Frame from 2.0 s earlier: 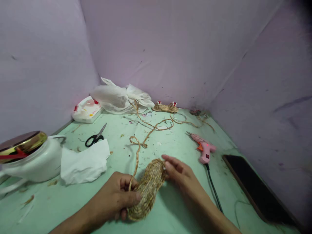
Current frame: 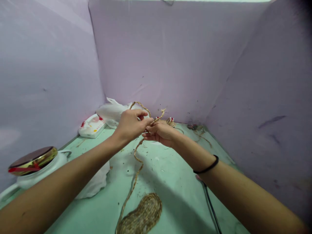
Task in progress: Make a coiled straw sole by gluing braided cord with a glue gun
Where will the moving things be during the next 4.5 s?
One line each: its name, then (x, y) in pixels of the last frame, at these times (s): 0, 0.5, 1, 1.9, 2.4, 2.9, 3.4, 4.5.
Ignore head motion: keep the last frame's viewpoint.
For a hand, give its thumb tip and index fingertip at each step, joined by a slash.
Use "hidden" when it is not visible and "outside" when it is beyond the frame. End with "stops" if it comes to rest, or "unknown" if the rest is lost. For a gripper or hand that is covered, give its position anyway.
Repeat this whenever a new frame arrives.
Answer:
braided straw cord: (144, 136) (147, 143) (148, 143) (155, 157) (158, 163) (164, 148) (169, 161) (171, 158)
left hand: (150, 121)/(148, 124) (148, 147)/(144, 154) (149, 152)/(144, 155) (141, 163)/(142, 163) (141, 176)/(141, 180) (140, 175)/(141, 178) (142, 165)/(139, 165) outside/(132, 209)
right hand: (144, 129)/(145, 126) (161, 120)/(164, 130) (157, 134)/(164, 143) unknown

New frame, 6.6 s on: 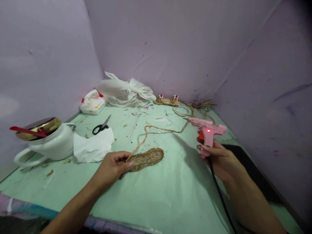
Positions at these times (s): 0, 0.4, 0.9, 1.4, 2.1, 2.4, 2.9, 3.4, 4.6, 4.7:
pink glue gun: (208, 130) (195, 148) (172, 156) (167, 156) (167, 156) (170, 155) (173, 156) (177, 155) (182, 155) (184, 155)
right hand: (199, 147)/(200, 139) (199, 162)/(184, 160) (175, 167)/(166, 171) (171, 167)/(163, 172) (170, 168)/(166, 175) (175, 167)/(172, 176) (177, 166)/(176, 176) (182, 165)/(173, 170) (186, 165)/(186, 175) (188, 165)/(188, 175)

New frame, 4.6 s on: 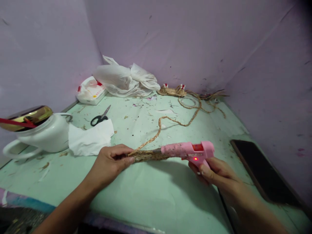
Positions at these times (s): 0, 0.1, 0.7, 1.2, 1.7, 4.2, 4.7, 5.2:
coiled straw sole: (148, 156) (149, 156) (149, 155) (149, 155) (150, 155) hidden (151, 160) (150, 165)
braided straw cord: (183, 125) (183, 125) (183, 125) (183, 125) (183, 125) (189, 121) (192, 125) (193, 130)
pink glue gun: (192, 153) (194, 153) (199, 149) (198, 151) (199, 151) (211, 151) stops
right hand: (196, 163)/(195, 174) (199, 164)/(197, 174) (204, 162)/(192, 162) (204, 164)/(194, 167) (205, 164)/(196, 168) (163, 141)/(166, 148) (170, 142)/(167, 149) (171, 154)/(166, 156)

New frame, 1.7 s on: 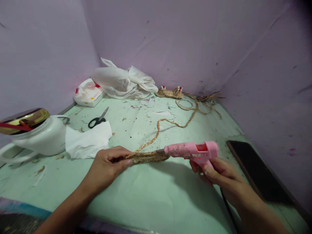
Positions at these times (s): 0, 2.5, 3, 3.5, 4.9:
coiled straw sole: (147, 157) hidden (149, 161) (147, 167) (146, 166)
braided straw cord: (181, 127) (184, 122) (187, 126) (189, 131) (190, 132)
pink glue gun: (196, 153) (208, 151) stops
right hand: (201, 165)/(193, 169) (161, 143)/(164, 150) (168, 144)/(165, 150) (168, 155)/(164, 157) (151, 178)/(153, 162)

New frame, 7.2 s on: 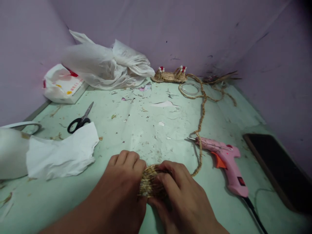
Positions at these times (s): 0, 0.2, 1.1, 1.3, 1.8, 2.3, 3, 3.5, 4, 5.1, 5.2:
coiled straw sole: (149, 182) (149, 183) (154, 181) (144, 182) (138, 187) (140, 184) (140, 184) (139, 185) (139, 183) (149, 178) (148, 179)
left hand: (137, 194)/(145, 183) (138, 194)/(144, 182) (138, 192)/(144, 180) (136, 201)/(143, 184) (132, 162)/(143, 165) (138, 168)/(143, 171) (139, 169)/(143, 169) (140, 171)/(144, 170) (140, 169)/(141, 170) (145, 191)/(142, 181) (144, 191)/(142, 183)
right hand: (154, 190)/(155, 181) (156, 195)/(157, 179) (172, 171)/(164, 168) (148, 192)/(146, 190) (149, 199)/(142, 196) (153, 202)/(140, 198) (152, 200)/(140, 197) (152, 197)/(140, 197) (151, 195)/(142, 184) (156, 192)/(149, 190) (155, 193)/(148, 190)

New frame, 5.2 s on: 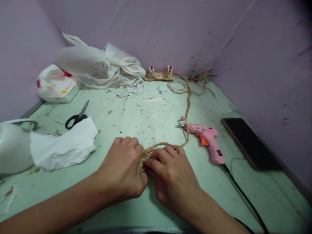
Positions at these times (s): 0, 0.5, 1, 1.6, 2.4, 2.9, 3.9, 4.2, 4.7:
coiled straw sole: (145, 159) (145, 159) (145, 159) (146, 157) (148, 162) (153, 160) (109, 132) (115, 134) (123, 138)
braided straw cord: (187, 117) (187, 117) (187, 117) (187, 117) (187, 117) (187, 116) (173, 111) stops
left hand: (142, 168)/(140, 163) (141, 168)/(140, 163) (143, 167)/(141, 163) (143, 167)/(141, 164) (144, 170)/(141, 161) (142, 167)/(143, 158) (99, 121)/(119, 132) (105, 127)/(124, 132) (113, 133)/(135, 135)
right hand: (152, 169)/(146, 168) (152, 169)/(147, 168) (154, 170)/(146, 165) (152, 165)/(143, 160) (156, 168)/(151, 158) (185, 141)/(180, 138) (180, 147)/(175, 146) (178, 149)/(173, 147) (173, 147)/(169, 146)

